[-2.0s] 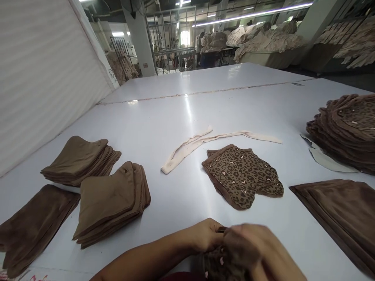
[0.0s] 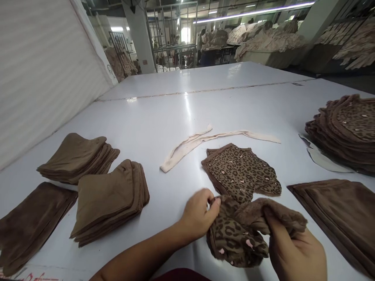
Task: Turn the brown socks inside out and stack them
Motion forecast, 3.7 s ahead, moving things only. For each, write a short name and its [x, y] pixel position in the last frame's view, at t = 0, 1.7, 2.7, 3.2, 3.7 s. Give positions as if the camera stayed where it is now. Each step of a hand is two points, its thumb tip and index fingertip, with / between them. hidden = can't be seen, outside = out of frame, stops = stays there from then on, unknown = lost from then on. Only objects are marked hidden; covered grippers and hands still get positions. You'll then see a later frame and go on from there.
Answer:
leopard-print brown fabric piece with brown lining: [246, 226] [239, 212] [249, 221] [233, 219] [229, 225]
left hand: [221, 202]/[214, 211] [220, 220]/[211, 226] [200, 196]/[194, 211] [219, 201]/[211, 213] [208, 203]/[205, 217]
right hand: [264, 211]/[260, 209] [274, 208]/[286, 193] [272, 216]/[270, 216] [247, 219]/[243, 225] [234, 228]/[234, 219]

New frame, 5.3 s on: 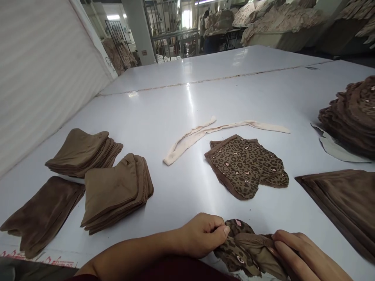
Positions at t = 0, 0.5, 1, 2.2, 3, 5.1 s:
leopard-print brown fabric piece with brown lining: [249, 250] [237, 239] [250, 251] [230, 238] [244, 222] [233, 234]
left hand: [228, 227]/[213, 235] [236, 222]/[221, 228] [230, 229]/[221, 234] [226, 228]/[225, 228] [236, 222]/[232, 222] [221, 203]/[213, 214]

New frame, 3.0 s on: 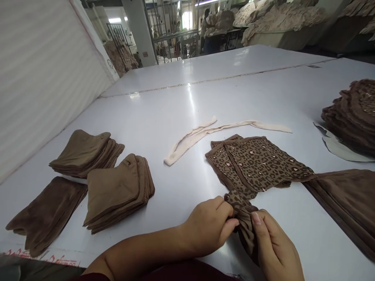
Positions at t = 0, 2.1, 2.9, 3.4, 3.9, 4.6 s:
leopard-print brown fabric piece with brown lining: [244, 221] [233, 234] [248, 250] [258, 243] [269, 248] [236, 229]
left hand: [236, 221]/[232, 222] [221, 202]/[214, 213] [241, 230]/[228, 234] [235, 238]/[236, 234] [261, 279]/[232, 262] [230, 228]/[229, 225]
right hand: [253, 215]/[252, 233] [260, 231]/[250, 219] [263, 237]/[250, 229] [265, 226]/[263, 234] [274, 218]/[275, 231] [239, 227]/[237, 227]

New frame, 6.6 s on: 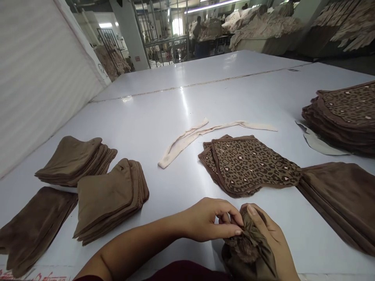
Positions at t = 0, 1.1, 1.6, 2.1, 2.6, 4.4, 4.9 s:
leopard-print brown fabric piece with brown lining: [247, 246] [244, 243] [247, 240] [255, 238] [235, 229] [221, 245] [226, 237]
left hand: [241, 237]/[243, 231] [226, 241]/[220, 240] [240, 230]/[228, 230] [239, 248]/[229, 254] [228, 213]/[230, 213] [206, 227]/[209, 229] [203, 224]/[202, 227]
right hand: [245, 208]/[245, 223] [245, 223]/[248, 238] [251, 217]/[248, 229] [269, 209]/[257, 218] [243, 216]/[242, 235] [228, 244]/[214, 237] unknown

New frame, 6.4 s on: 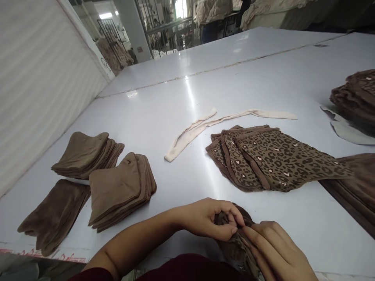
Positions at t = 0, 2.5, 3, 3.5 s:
leopard-print brown fabric piece with brown lining: [237, 242] [261, 219] [256, 227] [247, 217]
left hand: [238, 234]/[243, 227] [233, 208]/[228, 205] [238, 203]/[237, 212] [238, 195]/[234, 206]

